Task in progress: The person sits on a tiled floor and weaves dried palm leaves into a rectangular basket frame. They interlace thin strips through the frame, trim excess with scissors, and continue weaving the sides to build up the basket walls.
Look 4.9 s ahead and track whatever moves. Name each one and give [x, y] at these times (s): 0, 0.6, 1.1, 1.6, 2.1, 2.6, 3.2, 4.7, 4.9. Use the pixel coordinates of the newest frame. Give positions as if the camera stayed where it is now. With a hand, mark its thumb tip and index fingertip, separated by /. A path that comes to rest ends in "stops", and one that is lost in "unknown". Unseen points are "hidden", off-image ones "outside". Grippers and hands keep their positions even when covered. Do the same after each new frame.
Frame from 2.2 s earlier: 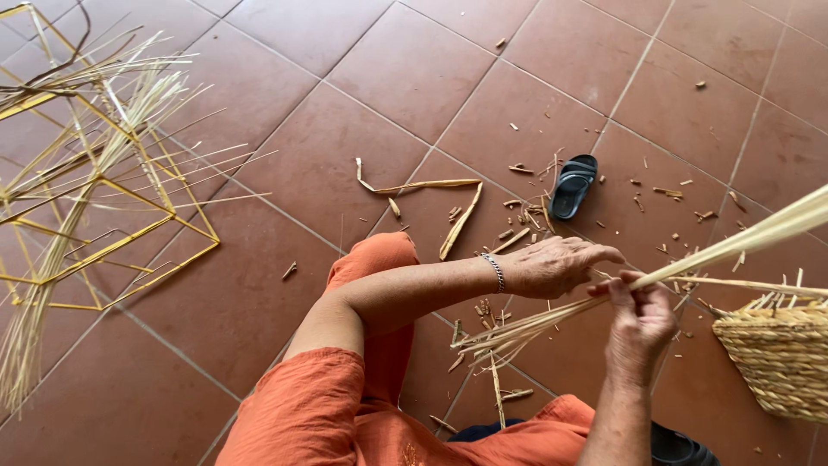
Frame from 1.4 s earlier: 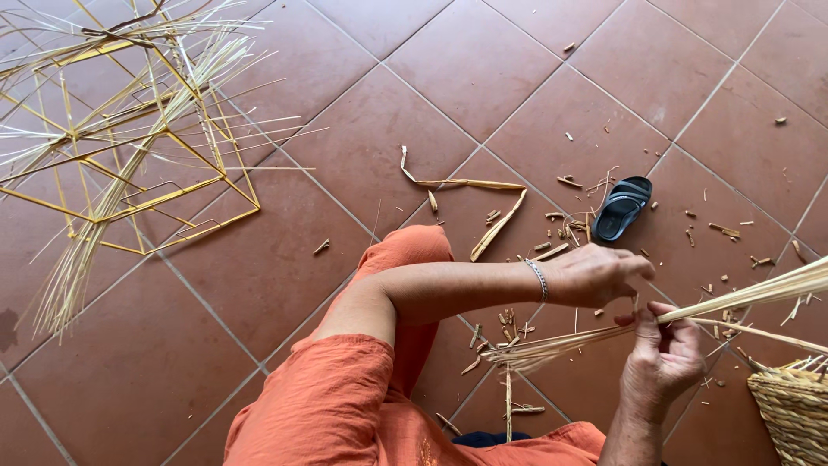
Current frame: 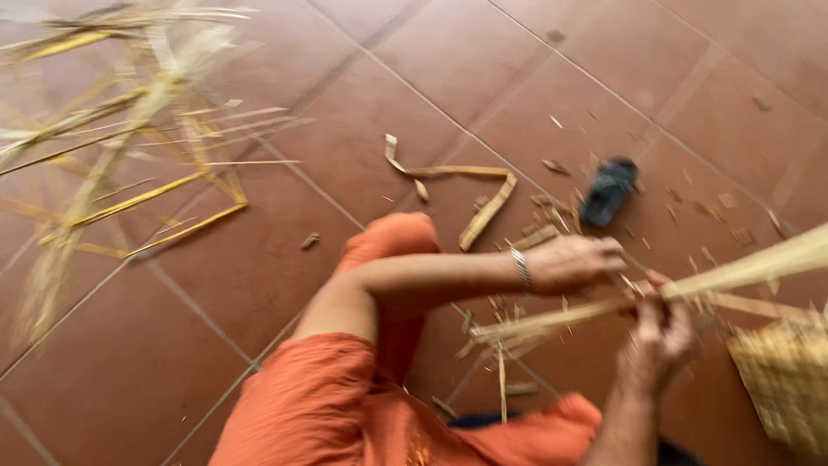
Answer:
bundle of thin pale reeds: [673, 290] [628, 282] [679, 289] [662, 195] [602, 171] [601, 180] [505, 114] hidden hidden
partly woven rectangular basket: [787, 382] [787, 382] [787, 382] [787, 382] outside outside [795, 396] [532, 324] [554, 365]
left hand: [601, 286]/[620, 272] [595, 278]/[584, 271] [576, 303]/[581, 273] [562, 222]/[556, 218] [503, 195]/[497, 197] [508, 201]/[503, 203] [487, 118]/[485, 116] [315, 220]/[317, 220] [459, 320]/[474, 313]
right hand: [645, 291]/[648, 278] [622, 286]/[613, 265] [668, 293]/[661, 274] [783, 337]/[802, 336] outside outside [792, 405]/outside [543, 332]/[592, 306] [528, 358]/[585, 340]

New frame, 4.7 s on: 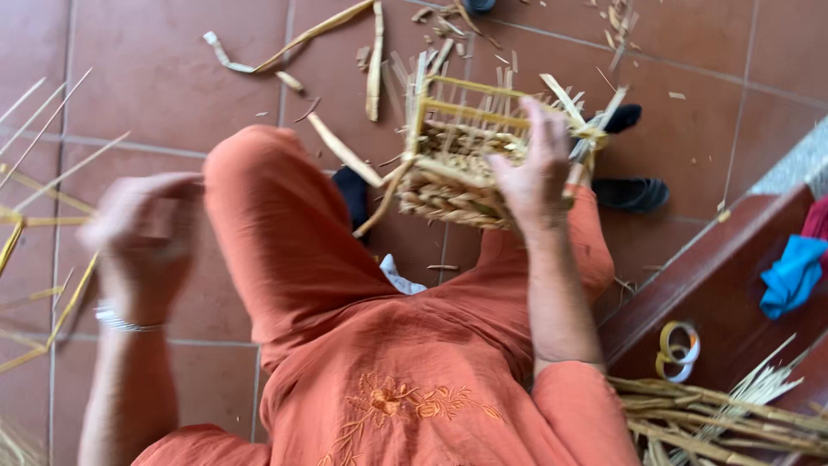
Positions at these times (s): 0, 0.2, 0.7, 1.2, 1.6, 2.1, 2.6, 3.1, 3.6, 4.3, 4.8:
partly woven rectangular basket: [481, 162] [501, 189] [499, 200] [507, 200] [506, 201] [509, 197] [513, 193] [505, 188] stops
long dried leaf strip: hidden hidden hidden hidden hidden hidden hidden hidden hidden [435, 280] [91, 135]
left hand: [187, 194]/[189, 193] [409, 198]/[419, 183] [491, 195]/[481, 198] [494, 192]/[498, 187] [491, 184]/[493, 170] [494, 178]/[485, 178] [455, 151]/[465, 140] [427, 193]/[441, 177] [421, 208]/[416, 164] [415, 263]/[437, 242] [142, 197]/[129, 174]
right hand: [491, 156]/[525, 102] [489, 188]/[532, 140] [534, 223]/[553, 195] [572, 229]/[589, 220] [562, 224]/[568, 220] [550, 204]/[559, 194] [538, 175]/[544, 182] [521, 203]/[537, 196] [487, 208]/[501, 199] [490, 207]/[502, 199] [486, 223]/[501, 209]

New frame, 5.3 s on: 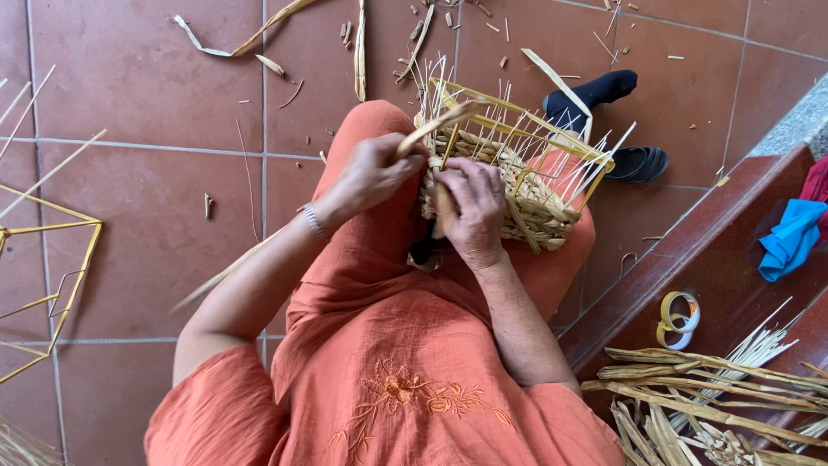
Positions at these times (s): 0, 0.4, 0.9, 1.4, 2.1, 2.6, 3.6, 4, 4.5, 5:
partly woven rectangular basket: [505, 175] [502, 173] [506, 174] [511, 174] [503, 169] [501, 169] [500, 162] [502, 142] [514, 126] [511, 135]
long dried leaf strip: [278, 238] [306, 204] [307, 254] [455, 237] [541, 286] [533, 241] [456, 133] [400, 135] [406, 150] [376, 169]
left hand: [417, 163]/[423, 159] [438, 167]/[439, 144] [420, 146]/[429, 134] [404, 181]/[416, 174] [439, 142]/[450, 132] [432, 134]/[435, 129] [276, 100]/[275, 78] [204, 102]/[206, 83] [238, 182]/[243, 179] [426, 166]/[425, 159]
right hand: [435, 185]/[445, 171] [475, 177]/[475, 173] [464, 191]/[470, 179] [416, 260]/[418, 225] [539, 225]/[536, 217] [520, 179]/[513, 172] [483, 184]/[489, 164] [466, 159]/[485, 160] [490, 152]/[498, 146] [491, 152]/[495, 147]

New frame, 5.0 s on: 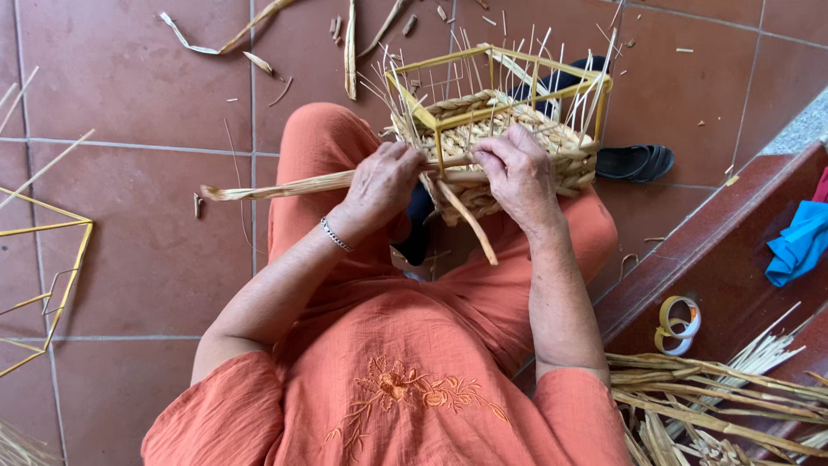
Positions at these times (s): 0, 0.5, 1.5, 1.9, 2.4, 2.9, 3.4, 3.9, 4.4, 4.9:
partly woven rectangular basket: [498, 136] [500, 132] [498, 139] [485, 178] [484, 179] [480, 177] [487, 179] [486, 179] [485, 178] [477, 171]
long dried leaf strip: [330, 183] [409, 230] [427, 276] [427, 276] [399, 258] [363, 249] [418, 234] [570, 253] [556, 258] [555, 234]
left hand: [412, 168]/[411, 160] [403, 237]/[405, 230] [428, 167]/[438, 146] [408, 181]/[421, 163] [421, 190]/[432, 170] [419, 177]/[412, 162] [428, 187]/[430, 166] [422, 186]/[418, 180] [423, 163]/[415, 156] [428, 156]/[432, 153]
right hand: [476, 155]/[481, 149] [473, 165]/[490, 161] [556, 153]/[587, 126] [536, 213]/[567, 199] [444, 216]/[449, 210] [435, 165]/[434, 167] [430, 204]/[421, 189] [448, 188]/[468, 171] [452, 195]/[466, 189] [464, 220]/[486, 201]

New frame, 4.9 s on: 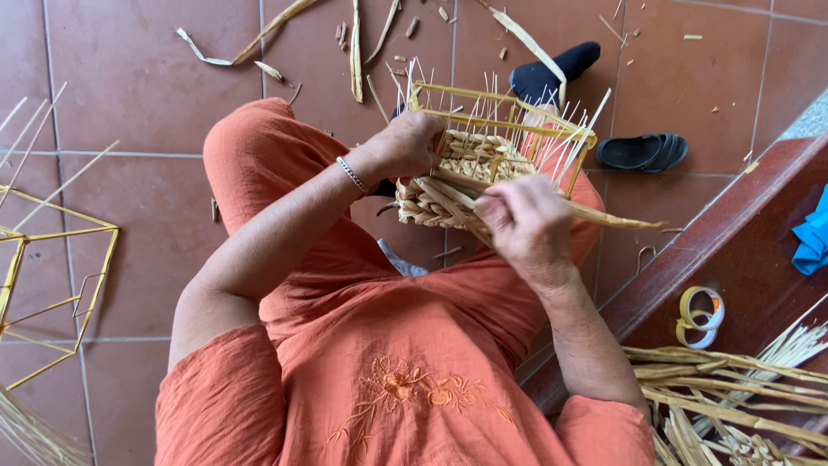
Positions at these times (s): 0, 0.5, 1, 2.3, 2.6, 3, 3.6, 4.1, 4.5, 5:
long dried leaf strip: [550, 205] [550, 197] [565, 201] [540, 188] [504, 244] [512, 236] [519, 223] [544, 182] [547, 105] [539, 137]
left hand: [433, 151]/[436, 148] [431, 157]/[431, 149] [457, 155]/[453, 155] [423, 196]/[438, 186] [440, 160]/[435, 154] [442, 156]/[444, 129] [438, 182]/[461, 166] [453, 176]/[451, 165] [447, 169]/[439, 152] [464, 181]/[461, 166]
right hand: [469, 210]/[490, 190] [485, 172]/[500, 171] [501, 185]/[506, 177] [474, 167]/[499, 166] [478, 200]/[497, 204] [521, 202]/[540, 201] [484, 213]/[496, 205] [611, 243]/[640, 231] [474, 170]/[482, 172] [470, 200]/[468, 191]

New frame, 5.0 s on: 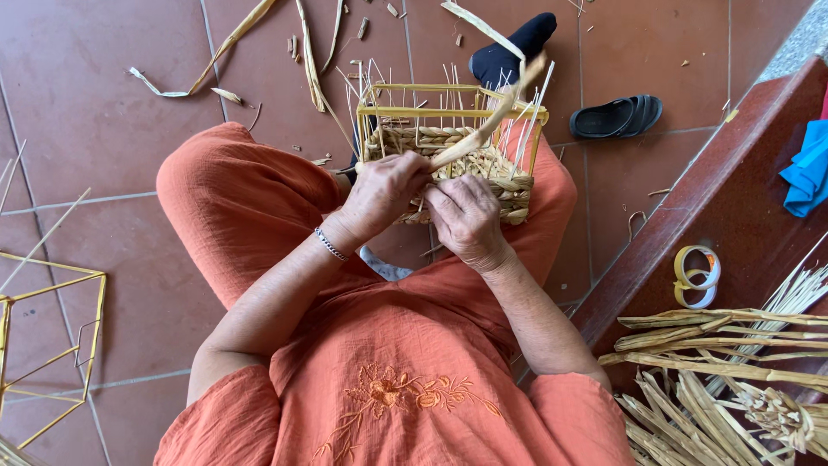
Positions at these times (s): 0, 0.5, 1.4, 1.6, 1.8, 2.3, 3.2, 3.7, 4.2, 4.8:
long dried leaf strip: [489, 124] [515, 122] [506, 200] [509, 200] [514, 207] [514, 207] [498, 228] [494, 234] [494, 234] [443, 222]
left hand: [428, 178]/[423, 164] [421, 186]/[420, 178] [428, 171]/[441, 151] [412, 184]/[437, 151] [415, 204]/[442, 174] [433, 170]/[417, 143] [428, 179]/[428, 175] [425, 178]/[426, 158] [386, 147]/[393, 140] [378, 157]/[376, 155]
right hand: [436, 196]/[431, 188] [442, 171]/[471, 168] [495, 211]/[509, 196] [470, 246]/[487, 193] [474, 239]/[478, 210] [471, 171]/[463, 155] [457, 167]/[443, 163] [452, 162]/[447, 153] [461, 165]/[459, 158] [480, 171]/[488, 159]

